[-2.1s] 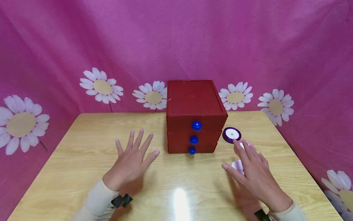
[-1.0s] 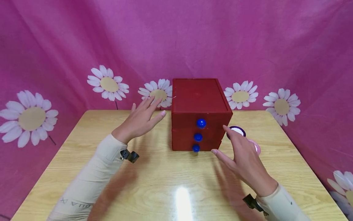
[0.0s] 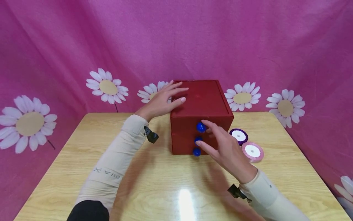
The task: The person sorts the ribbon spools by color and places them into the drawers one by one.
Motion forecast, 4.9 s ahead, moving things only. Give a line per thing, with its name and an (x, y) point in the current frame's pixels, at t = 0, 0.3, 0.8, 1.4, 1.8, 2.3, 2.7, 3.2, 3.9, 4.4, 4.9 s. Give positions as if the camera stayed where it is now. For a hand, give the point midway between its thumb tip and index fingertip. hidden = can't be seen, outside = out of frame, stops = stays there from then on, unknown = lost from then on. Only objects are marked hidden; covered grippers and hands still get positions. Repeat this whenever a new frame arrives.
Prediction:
red top drawer with blue knob: (201, 125) (201, 125) (202, 125) (202, 126) (202, 127) (202, 129) (203, 132) (203, 133) (204, 139) (204, 142) (204, 144)
right hand: (200, 132) (200, 130) (200, 127) (200, 128) (200, 129) (201, 132) (202, 135) (202, 137) (203, 143) (203, 146) (204, 148)

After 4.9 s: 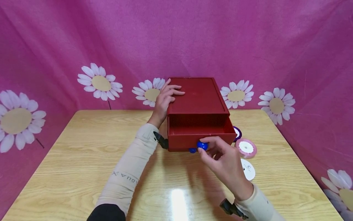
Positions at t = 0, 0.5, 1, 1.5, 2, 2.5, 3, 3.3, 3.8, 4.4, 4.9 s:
red top drawer with blue knob: (201, 141) (202, 144) (202, 147) (202, 149) stops
right hand: (201, 145) (202, 149) (202, 152) (202, 153) (206, 154) (208, 154) (217, 156) (225, 158) (233, 157) (238, 158) (238, 163)

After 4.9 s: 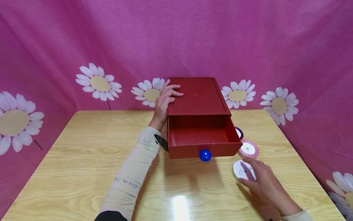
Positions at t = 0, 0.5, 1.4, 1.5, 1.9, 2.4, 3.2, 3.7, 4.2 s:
pale yellow ribbon spool with white face: (244, 171) (245, 171) (247, 167) (248, 166) (251, 158) (254, 148) (257, 136) (248, 124) (228, 121)
right hand: (239, 165) (239, 165) (243, 163) (245, 162) (249, 157) (252, 148) (256, 138) (247, 128) (228, 125)

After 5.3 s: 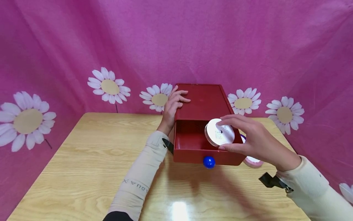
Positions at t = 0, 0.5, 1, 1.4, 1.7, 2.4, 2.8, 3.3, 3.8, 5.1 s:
pale yellow ribbon spool with white face: (220, 133) (216, 135) (212, 137) (212, 139) (212, 140) (213, 137) stops
right hand: (220, 137) (217, 140) (214, 141) (212, 143) (211, 145) (210, 140) (220, 136) (220, 162) (209, 167) (209, 163)

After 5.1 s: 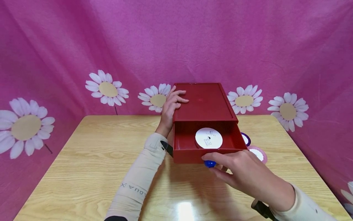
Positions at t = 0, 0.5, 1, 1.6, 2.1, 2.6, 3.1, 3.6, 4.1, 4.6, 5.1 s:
red top drawer with blue knob: (210, 157) (210, 152) (208, 146) (207, 141) (206, 138) (206, 134) (205, 132) (205, 131) stops
right hand: (208, 165) (210, 160) (207, 154) (205, 148) (205, 144) (204, 139) (204, 138) (204, 135) (203, 134) (204, 134) (207, 134)

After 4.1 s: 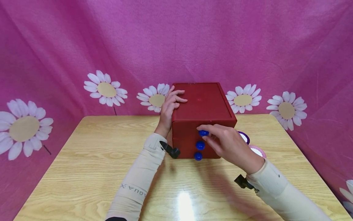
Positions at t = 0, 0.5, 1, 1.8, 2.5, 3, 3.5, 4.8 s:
red middle drawer with blue knob: (200, 144) (200, 144) (200, 144) (200, 144) (199, 144) (200, 144) (199, 145) (200, 151)
right hand: (202, 134) (203, 134) (206, 134) (204, 141) (200, 147) (200, 147) (200, 147) (202, 155)

